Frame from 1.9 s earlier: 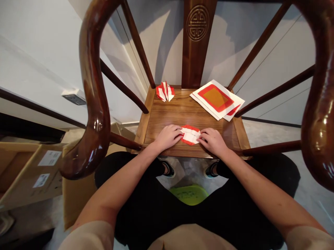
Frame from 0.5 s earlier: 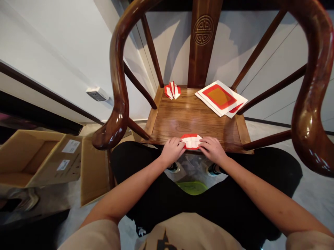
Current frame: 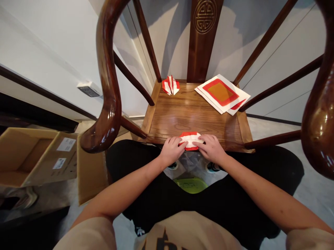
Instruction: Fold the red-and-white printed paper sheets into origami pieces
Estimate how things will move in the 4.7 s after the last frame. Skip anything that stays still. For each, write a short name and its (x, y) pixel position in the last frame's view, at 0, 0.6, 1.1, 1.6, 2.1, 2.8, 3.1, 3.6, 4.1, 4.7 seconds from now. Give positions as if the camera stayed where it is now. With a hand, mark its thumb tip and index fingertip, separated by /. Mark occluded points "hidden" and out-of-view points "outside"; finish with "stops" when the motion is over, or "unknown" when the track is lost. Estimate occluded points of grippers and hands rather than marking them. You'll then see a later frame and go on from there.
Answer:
left hand: (184, 148)/(187, 143) (184, 146)/(187, 142) (183, 138)/(182, 137) (181, 137)/(180, 137) (187, 136)/(185, 136) (187, 144)/(187, 142) (186, 142)/(187, 140) (186, 142)/(187, 141) (186, 143)/(187, 142) (185, 138)/(188, 132)
right hand: (199, 147)/(194, 144) (197, 145)/(193, 142) (197, 138)/(195, 136) (197, 136)/(197, 137) (196, 136)/(197, 136) (196, 143)/(195, 142) (195, 142)/(195, 141) (194, 143)/(194, 142) (195, 143)/(194, 141) (194, 138)/(194, 131)

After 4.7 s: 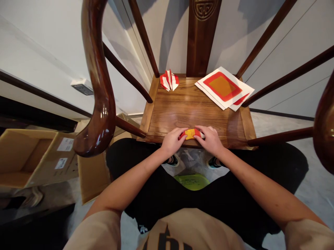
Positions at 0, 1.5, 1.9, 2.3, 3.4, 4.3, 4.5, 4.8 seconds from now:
folded red, white and gold origami piece: (190, 133) (192, 134) (191, 133) (192, 134) (192, 143) (194, 129) (198, 132) (201, 141)
left hand: (186, 136)/(188, 130) (187, 147)/(189, 136) (185, 150)/(185, 137) (181, 151)/(180, 137) (189, 146)/(190, 143) (192, 116)/(192, 120) (192, 119)/(192, 121) (196, 133)/(197, 134)
right hand: (195, 136)/(195, 129) (187, 151)/(188, 136) (191, 150)/(196, 136) (197, 152)/(204, 138) (218, 143)/(219, 131) (199, 125)/(198, 129) (201, 127)/(200, 131) (203, 136)/(202, 138)

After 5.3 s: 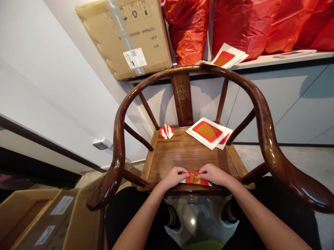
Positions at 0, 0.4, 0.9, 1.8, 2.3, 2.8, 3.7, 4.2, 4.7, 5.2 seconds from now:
folded red, white and gold origami piece: (195, 178) (175, 142) (172, 130) (175, 131) stops
white paper sheet with red and gold print: (207, 131) (207, 131) (207, 131) (207, 131) (208, 131) (198, 161) (188, 165) (190, 167) stops
left hand: (189, 174)/(190, 176) (176, 146)/(175, 151) (173, 131)/(171, 133) (204, 142)/(205, 140) (203, 140)/(203, 141) (186, 174)/(187, 172) (178, 177)/(180, 175) (180, 176)/(178, 179) (176, 173)/(168, 162) (185, 180)/(185, 171)
right hand: (197, 176)/(202, 181) (203, 157)/(200, 159) (202, 158)/(201, 161) (202, 158)/(201, 161) (202, 158)/(201, 161) (209, 155)/(206, 148) (206, 168)/(206, 170) (205, 167)/(206, 168) (205, 168)/(205, 163) (206, 163)/(208, 161)

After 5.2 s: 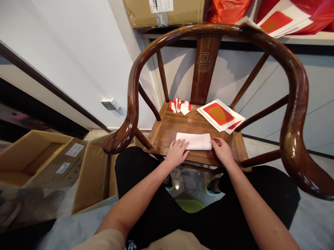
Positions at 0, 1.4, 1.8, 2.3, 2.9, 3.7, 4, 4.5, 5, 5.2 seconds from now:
white paper sheet with red and gold print: (194, 142) (198, 132) (197, 125) (198, 126) (199, 128) stops
left hand: (188, 151)/(189, 143) (196, 114)/(194, 121) (194, 109)/(190, 116) (195, 108)/(190, 118) (194, 108)/(191, 118) (194, 110)/(189, 120) (194, 112)/(190, 122) (196, 115)/(191, 124) (194, 111)/(188, 123) (194, 112)/(188, 123)
right hand: (212, 141)/(213, 140) (211, 116)/(213, 105) (210, 111)/(207, 109) (213, 112)/(210, 108) (214, 113)/(212, 109) (224, 111)/(221, 114) (227, 110)/(225, 111) (234, 109)/(229, 113) (228, 109)/(224, 113) (229, 109)/(224, 113)

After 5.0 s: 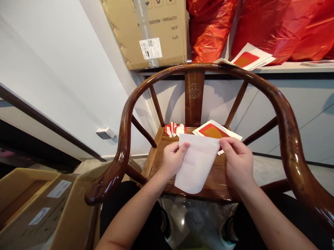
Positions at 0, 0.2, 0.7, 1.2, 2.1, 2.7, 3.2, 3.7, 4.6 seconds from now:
right hand: (221, 140)/(217, 144) (222, 140)/(218, 144) (222, 140)/(218, 143) (221, 141)/(217, 143) (221, 141)/(218, 143) (217, 141)/(213, 144) (213, 140)/(210, 145) (210, 141)/(210, 148) (203, 145)/(203, 152)

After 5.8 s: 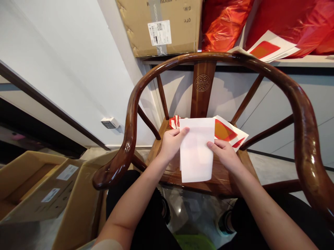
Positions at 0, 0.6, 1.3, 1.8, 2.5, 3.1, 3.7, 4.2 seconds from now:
white paper sheet with red and gold print: (197, 149) (196, 146) (194, 138) (192, 135) (187, 131) (203, 145) (204, 154) (206, 158)
left hand: (188, 129)/(184, 139) (186, 127)/(181, 139) (190, 129)/(188, 138) (186, 127)/(185, 135) (181, 124)/(181, 130) (198, 136)/(197, 144) (199, 143)/(197, 150) (201, 148)/(198, 155)
right hand: (206, 143)/(204, 148) (203, 146)/(200, 151) (207, 141)/(208, 152) (204, 144)/(209, 156) (205, 147)/(212, 163) (214, 144)/(217, 159) (220, 144)/(225, 161) (221, 140)/(226, 157)

